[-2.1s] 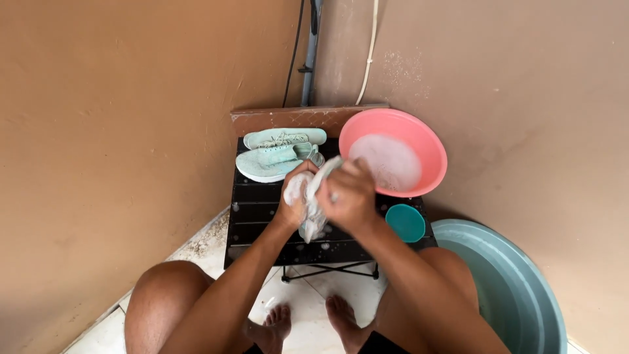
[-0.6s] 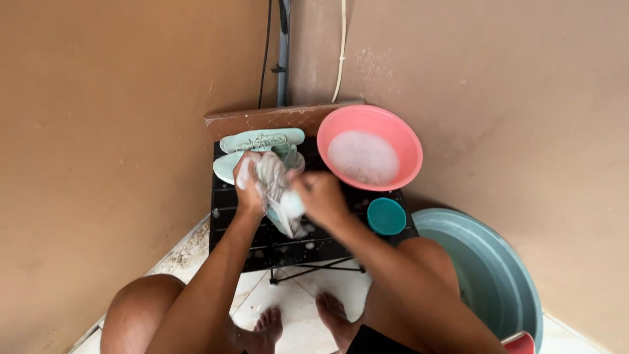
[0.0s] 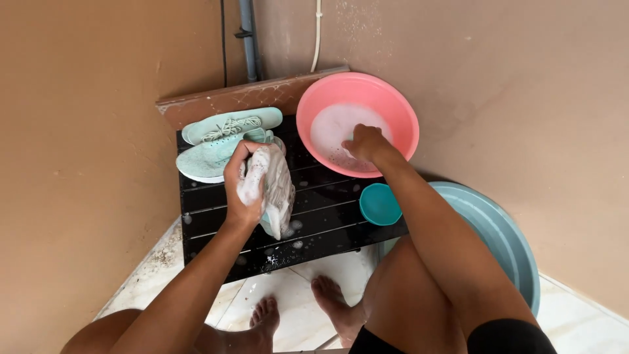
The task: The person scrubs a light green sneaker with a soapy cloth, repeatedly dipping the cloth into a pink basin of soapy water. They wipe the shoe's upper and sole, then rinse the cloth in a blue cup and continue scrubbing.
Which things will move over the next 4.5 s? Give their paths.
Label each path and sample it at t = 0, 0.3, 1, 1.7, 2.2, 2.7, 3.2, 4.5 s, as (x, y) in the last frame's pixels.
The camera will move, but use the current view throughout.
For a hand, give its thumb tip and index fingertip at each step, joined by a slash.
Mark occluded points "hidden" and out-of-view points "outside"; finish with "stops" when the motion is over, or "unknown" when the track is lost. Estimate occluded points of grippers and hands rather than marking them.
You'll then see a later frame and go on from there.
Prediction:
light green sneaker: (276, 192) (282, 188) (288, 197) (277, 194) (274, 193) (272, 191) (273, 192) (286, 192)
mint green scrub brush: (333, 165) (355, 146) (354, 153) (354, 153) (354, 153) (354, 153) (354, 153) (344, 133)
teal plastic cup: (380, 205) (380, 205) (383, 202) (332, 162) (307, 146) (362, 209) (369, 208) (376, 210)
left hand: (266, 146)/(272, 153) (276, 156)/(279, 149) (286, 168)/(291, 148) (268, 150)/(275, 140) (266, 136)/(275, 134) (254, 136)/(274, 133) (253, 140)/(268, 139) (275, 147)/(286, 145)
right hand: (345, 144)/(357, 140) (363, 133)/(378, 138) (393, 197)/(386, 195) (363, 153)/(353, 157) (336, 139)/(330, 143) (372, 201)/(364, 204) (377, 197)/(368, 193) (333, 127)/(341, 133)

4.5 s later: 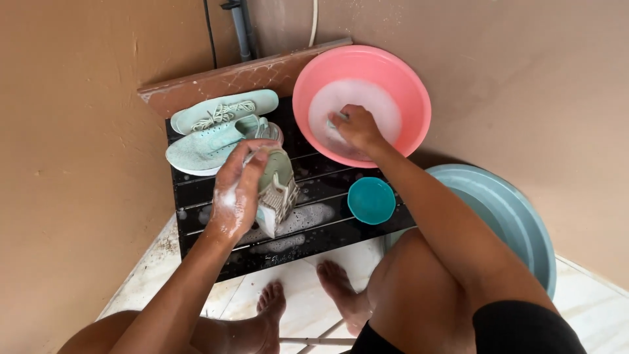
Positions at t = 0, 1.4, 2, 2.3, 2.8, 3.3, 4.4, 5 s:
light green sneaker: (276, 189) (275, 200) (279, 198) (276, 195) (263, 198) (250, 192) (260, 211) (260, 207)
mint green scrub brush: (339, 122) (272, 197) (277, 204) (276, 199) (262, 218) (243, 247) (264, 210) (270, 210)
left hand: (261, 143)/(276, 139) (254, 147)/(284, 144) (260, 146)/(282, 146) (256, 144)/(278, 143) (247, 148)/(260, 151) (239, 156)/(257, 164) (248, 161)/(257, 153) (257, 162)/(273, 151)
right hand: (330, 114)/(338, 120) (276, 157)/(297, 164) (292, 151)/(305, 172) (287, 154)/(298, 172) (272, 175)/(280, 191) (260, 209)/(265, 228) (275, 166)/(274, 191) (302, 156)/(291, 178)

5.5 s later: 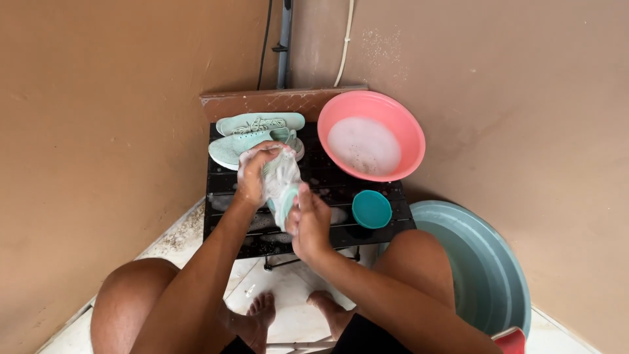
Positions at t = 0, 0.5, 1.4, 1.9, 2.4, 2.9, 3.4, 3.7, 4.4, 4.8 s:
mint green scrub brush: (288, 207) (307, 169) (279, 218) (304, 176) (289, 198) (297, 189) (301, 189) (308, 177) (308, 179) (291, 205)
right hand: (305, 186)/(294, 203) (333, 150)/(324, 165) (295, 194)/(288, 211) (329, 154)/(317, 169) (314, 174)/(302, 194) (320, 169)/(307, 185) (327, 172)/(314, 184) (335, 166)/(320, 175) (331, 171)/(314, 177) (318, 189)/(303, 198)

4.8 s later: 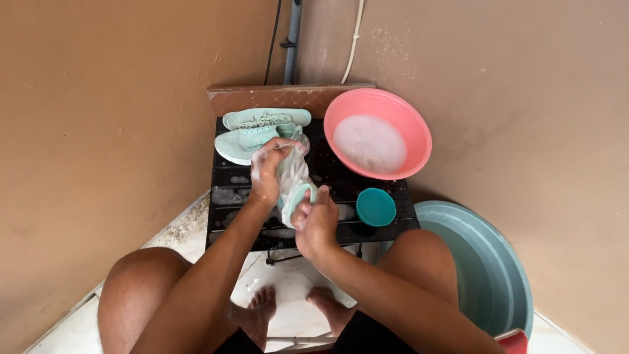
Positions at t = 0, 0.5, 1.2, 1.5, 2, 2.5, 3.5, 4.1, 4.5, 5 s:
light green sneaker: (292, 177) (293, 187) (292, 187) (293, 180) (299, 191) (295, 180) (291, 188) (294, 178) (295, 192) (296, 179)
mint green scrub brush: (298, 203) (317, 178) (316, 180) (305, 196) (325, 181) (305, 200) (311, 173) (295, 196) (313, 179) (289, 200)
left hand: (290, 147)/(304, 141) (295, 148)/(309, 142) (299, 151)/(310, 145) (298, 145)/(308, 139) (302, 153)/(314, 146) (295, 147)/(308, 141) (290, 143)/(301, 147) (291, 151)/(305, 152) (292, 155)/(306, 155) (301, 154)/(310, 162)
right hand: (325, 187)/(310, 195) (345, 165)/(327, 168) (344, 168)/(326, 170) (334, 182)/(314, 189) (353, 173)/(334, 174) (333, 183)/(315, 192) (298, 175)/(315, 185) (279, 204)/(297, 212) (311, 175)/(320, 189) (289, 198)/(301, 213)

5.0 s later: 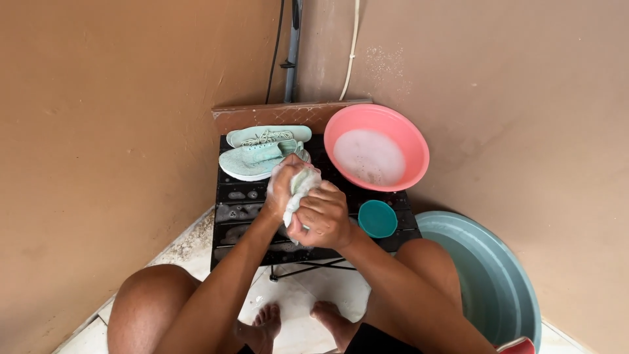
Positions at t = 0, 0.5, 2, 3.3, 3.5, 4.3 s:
light green sneaker: (301, 192) (307, 208) (301, 209) (301, 202) stops
mint green scrub brush: (295, 211) (323, 174) (312, 193) (315, 184) (312, 192) (311, 190)
left hand: (305, 167)/(314, 175) (305, 169)/(313, 173) (301, 169)/(310, 174) (302, 160)/(312, 159) (289, 161)/(301, 161) (298, 165)/(309, 162)
right hand: (294, 210)/(306, 224) (326, 166)/(334, 185) (313, 186)/(321, 205) (314, 175)/(315, 193) (307, 190)/(314, 208) (309, 183)/(315, 206)

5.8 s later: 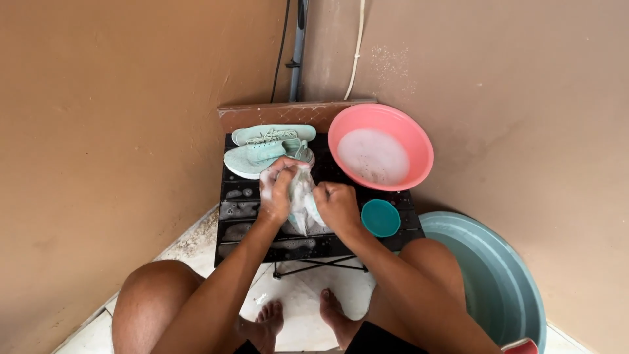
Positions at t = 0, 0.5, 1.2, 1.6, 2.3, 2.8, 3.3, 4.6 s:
light green sneaker: (300, 200) (300, 199) (297, 197) (293, 197) (303, 200) (299, 194) (317, 195) (319, 199)
mint green scrub brush: (314, 206) (310, 195) (315, 195) (310, 196) (318, 183) (296, 205) (340, 161) (343, 159)
left hand: (296, 165)/(309, 162) (294, 166)/(309, 162) (282, 166)/(302, 163) (277, 165)/(297, 161) (293, 169)/(314, 166) (293, 166)/(312, 167) (336, 199)/(321, 152) (337, 193)/(336, 160)
right hand: (321, 184)/(327, 206) (317, 171)/(321, 194) (317, 180)/(326, 197) (312, 179)/(323, 199) (322, 172)/(329, 190) (298, 203)/(310, 216) (346, 148)/(348, 170) (349, 151)/(353, 169)

